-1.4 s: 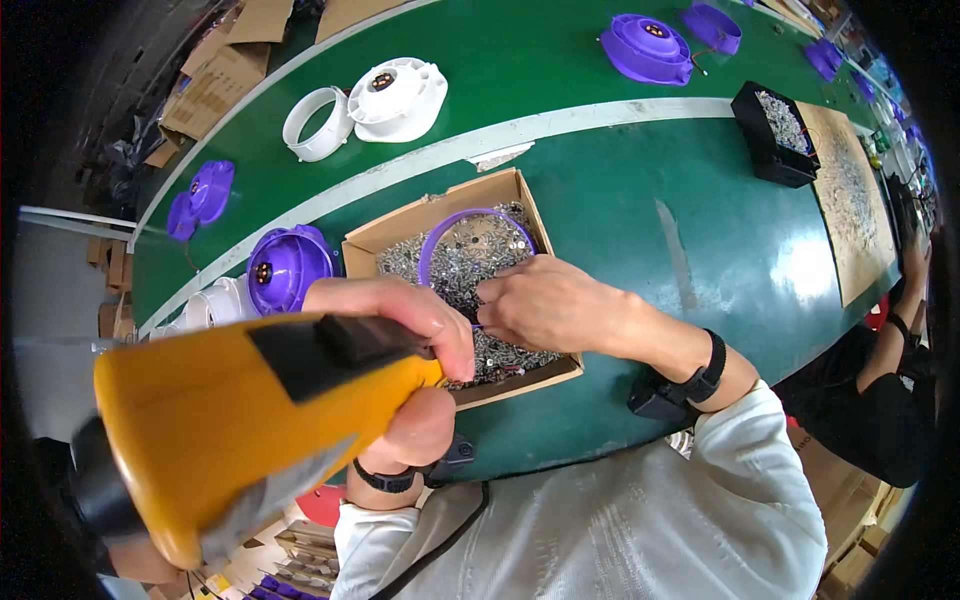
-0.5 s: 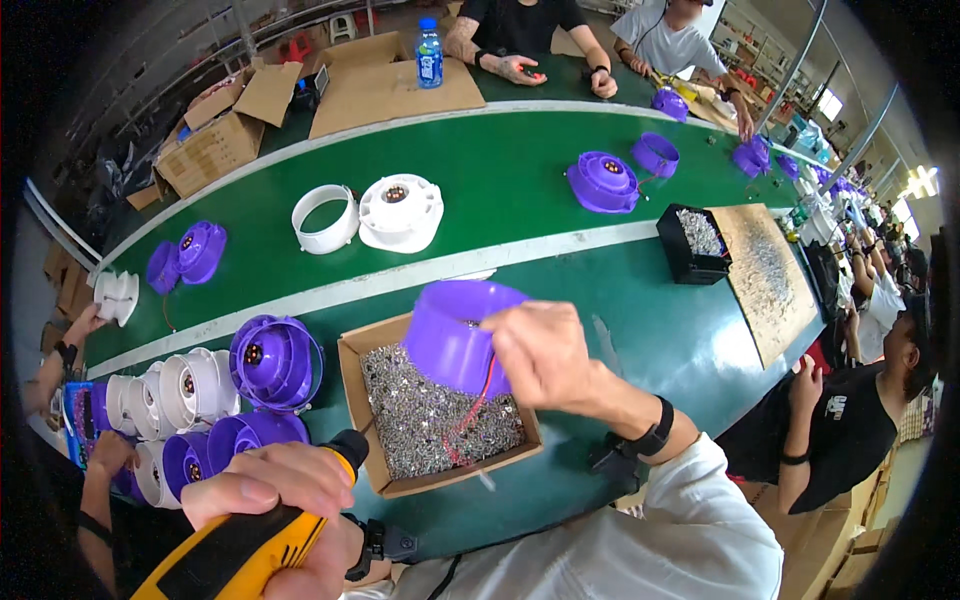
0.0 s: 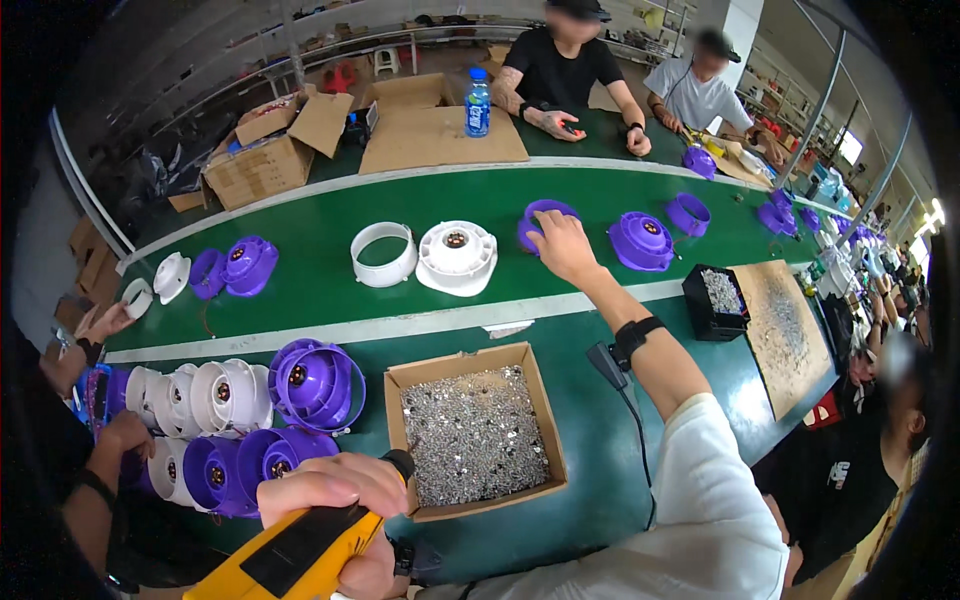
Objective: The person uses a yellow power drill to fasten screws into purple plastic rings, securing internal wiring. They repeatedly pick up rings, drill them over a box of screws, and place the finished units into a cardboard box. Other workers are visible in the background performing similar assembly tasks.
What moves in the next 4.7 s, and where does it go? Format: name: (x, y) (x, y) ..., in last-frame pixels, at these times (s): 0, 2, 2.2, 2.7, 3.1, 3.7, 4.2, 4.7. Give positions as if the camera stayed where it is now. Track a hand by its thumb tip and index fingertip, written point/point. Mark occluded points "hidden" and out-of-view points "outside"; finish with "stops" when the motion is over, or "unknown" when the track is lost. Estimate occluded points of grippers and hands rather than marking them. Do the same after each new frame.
yellow power drill: (300, 552) (333, 532) (342, 517) (381, 441) (368, 415) (409, 408) (405, 392) (390, 379)
purple plastic ring: (547, 225) (605, 251) stops
white plastic ring: (384, 253) (486, 425) (485, 410) (491, 413) (497, 404) stops
left hand: (355, 593)/(329, 480) (345, 573)/(342, 464) (387, 540)/(387, 438) (439, 449)/(434, 382) (427, 424)/(407, 366) (450, 428)/(448, 368) (454, 407)/(451, 361) (463, 399)/(453, 364)
right hand: (537, 232)/(541, 222) (508, 460)/(490, 444) (501, 462)/(498, 444) (507, 464)/(508, 449) (485, 462)/(480, 448) (484, 462)/(493, 455) stops

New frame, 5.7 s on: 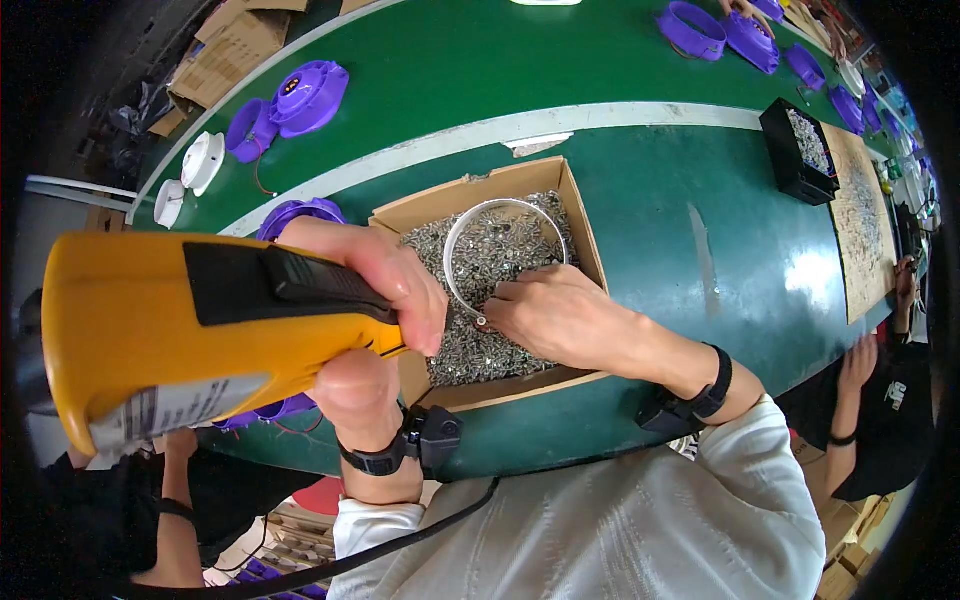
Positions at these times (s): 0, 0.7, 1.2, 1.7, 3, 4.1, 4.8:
yellow power drill: (218, 322) (273, 417) (263, 391) (175, 514) (176, 562) (180, 550) (183, 520)
white plastic ring: (507, 259) (520, 266) (518, 269) (508, 288) (115, 266) (115, 266) (489, 25)
red and black wire: hidden hidden hidden (481, 337) (481, 337) (471, 273) (628, 38)
left hand: (304, 384)/(373, 256) (375, 473)/(375, 288) (454, 406)/(452, 307) (230, 578)/(228, 325) outside/(168, 501) (224, 599)/(166, 499) (209, 560)/(175, 462)
right hand: (507, 325)/(505, 315) (506, 326)/(516, 318) (505, 323)/(508, 317) (486, 342)/(507, 313) (504, 250)/(504, 228) (509, 261)/(513, 247) (535, 50)/(537, 37)

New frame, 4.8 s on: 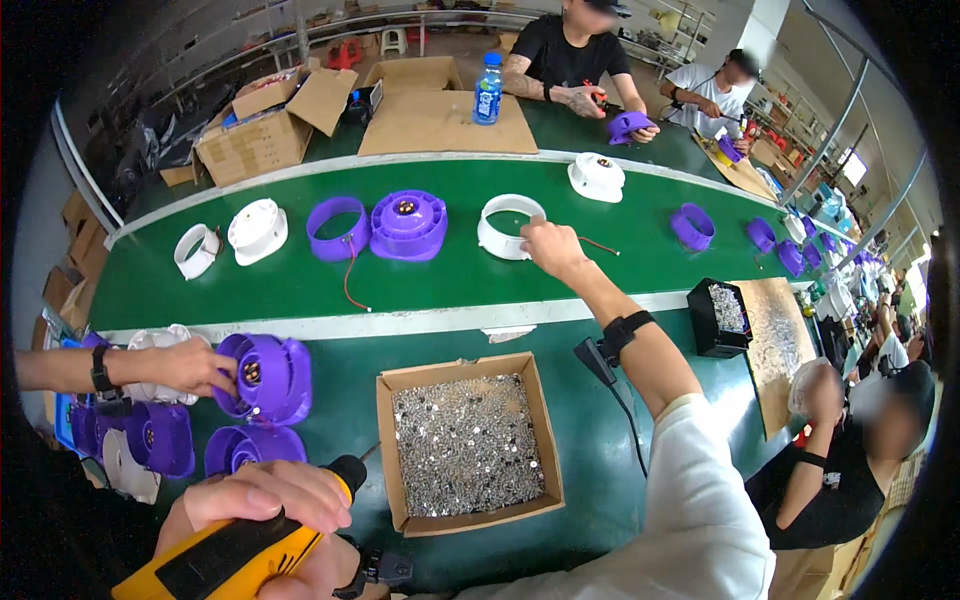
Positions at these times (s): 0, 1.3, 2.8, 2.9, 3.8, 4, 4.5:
yellow power drill: (240, 555) (214, 563) (301, 466) (318, 464) (349, 469) (345, 440) (383, 494)
white plastic ring: (511, 226) (624, 244) stops
purple plastic ring: (338, 228) (338, 228) (471, 428) stops
left hand: outside/(248, 491) outside/(237, 508) (425, 514)/(403, 416) (443, 505)/(415, 414) (498, 496)/(458, 426) (479, 485)/(441, 415) (516, 519)/(477, 433)
right hand: (527, 248)/(530, 237) (482, 380)/(483, 376) (474, 478)/(483, 470) (474, 479)/(482, 471) (477, 488)/(482, 479) stops

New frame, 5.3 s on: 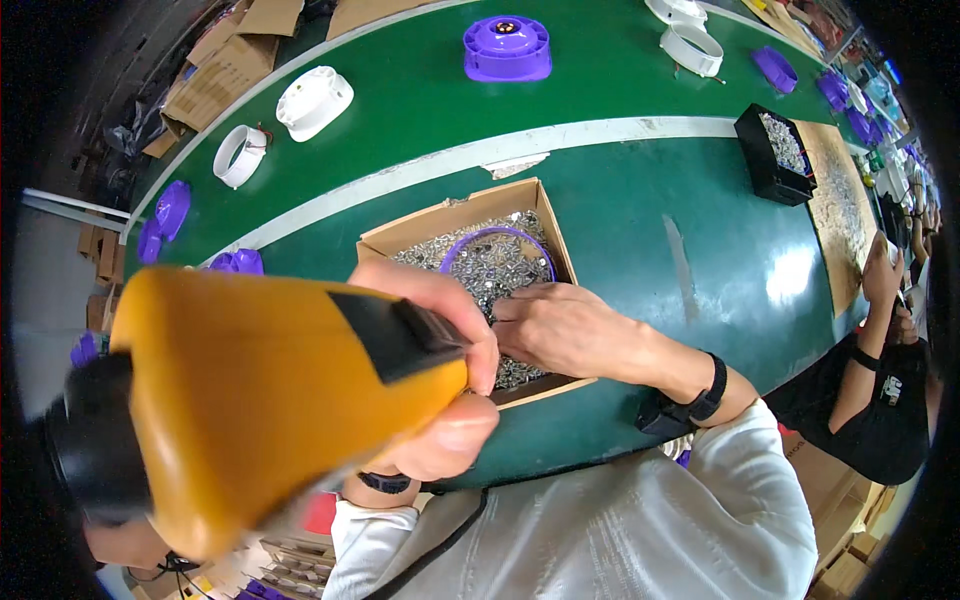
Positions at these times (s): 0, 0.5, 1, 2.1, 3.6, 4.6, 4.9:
yellow power drill: (270, 382) (189, 521) (165, 564) (165, 546) (163, 542) (247, 468) (239, 433)
purple plastic ring: (497, 282) (490, 289) (468, 246) (505, 46) stops
white plastic ring: (240, 154) (240, 154) (240, 154) (240, 154) (445, 299) (470, 302) (475, 299)
left hand: (504, 417)/(449, 289) (263, 582)/(268, 383) outside/(179, 478) (198, 588)/(172, 474) (196, 586)/(165, 481) (412, 490)/(367, 350) (330, 461)/(357, 315)
right hand: (512, 348)/(518, 340) (490, 358)/(500, 336) (511, 254)/(503, 241) (411, 144)/(414, 139) (440, 348)/(436, 323) (501, 359)/(507, 348) (497, 362)/(500, 351)

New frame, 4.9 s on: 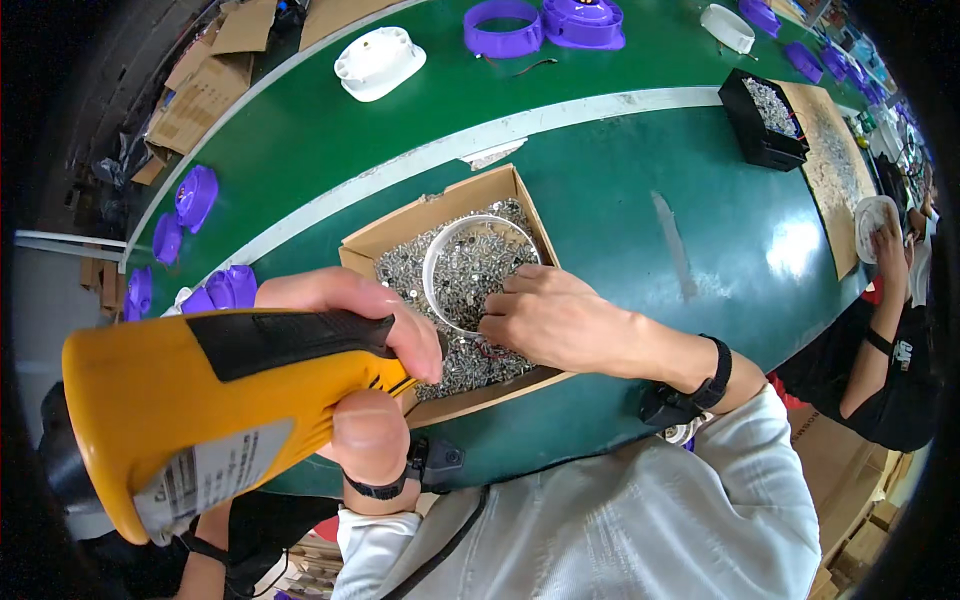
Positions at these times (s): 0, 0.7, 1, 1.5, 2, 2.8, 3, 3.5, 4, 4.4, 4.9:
yellow power drill: (225, 405) (215, 395) (213, 375) (217, 439) (232, 415) (195, 375) (193, 363) (154, 540) (163, 538) (170, 533) (169, 547)
white plastic ring: (482, 274) (480, 276) (480, 276) (480, 274) (478, 275) (483, 272) (485, 270) (466, 285) (461, 88) (464, 53) (451, 68)
red and black wire: (495, 351) hidden hidden hidden hidden (499, 337) (504, 340) (519, 351) (490, 139) (490, 122) (464, 54)
cardboard box of screws: (454, 297) (454, 297) (454, 297) (454, 297) (454, 297) (454, 297) (454, 297) (454, 297) (454, 297) (469, 276) (465, 296)
left hand: (329, 428)/(358, 275) (367, 404)/(373, 271) (356, 397)/(380, 279) (286, 476)/(347, 294) (429, 429)/(414, 287) (317, 410)/(343, 274) (301, 400)/(327, 272) (190, 592)/(166, 457) (211, 578)/(181, 452) (205, 570)/(194, 446) (202, 582)/(184, 463)
right hand: (509, 343)/(511, 331) (510, 341)/(513, 333) (510, 341)/(511, 332) (506, 341)/(513, 331) (509, 338)/(508, 331) (506, 336)/(511, 326) (502, 338)/(508, 323) (479, 330)/(501, 325) (464, 100)/(470, 101) (457, 72)/(473, 70) (413, 21)/(423, 49)

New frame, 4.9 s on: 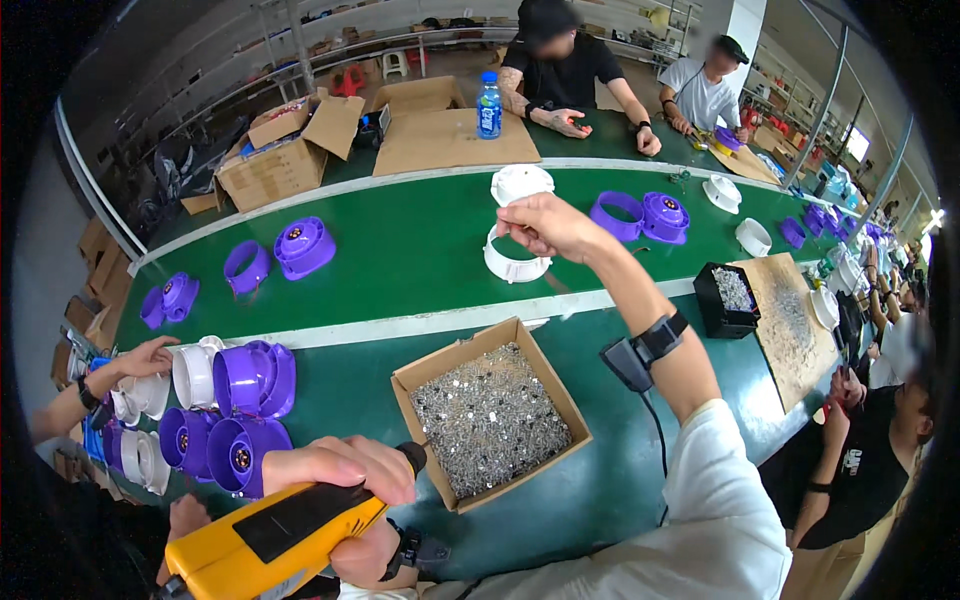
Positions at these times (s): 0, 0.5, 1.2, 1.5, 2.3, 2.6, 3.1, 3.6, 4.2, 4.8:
yellow power drill: (285, 535) (280, 544) (318, 495) (334, 425) (363, 430) (420, 444) (416, 444) (411, 444) hidden hidden
white plastic ring: (518, 255) (523, 245) (528, 219) stops
red and black wire: (504, 231) (441, 241) stops
left hand: (338, 567)/(340, 466) (340, 594)/(332, 473) (362, 523)/(358, 434) (341, 424)/(364, 375) (326, 411)/(353, 403) (330, 415)/(357, 405) (327, 420)/(351, 407) (325, 420)/(351, 406) (327, 420)/(351, 405) (335, 427)/(362, 415)
right hand: (501, 210)/(501, 234) (525, 264)/(527, 246) (507, 351)/(512, 340) (501, 363)/(512, 348) (497, 367)/(508, 349) (495, 367)/(504, 350) (496, 366)/(505, 350) (494, 365)/(503, 349) (491, 364)/(501, 349) (498, 367)/(509, 354)

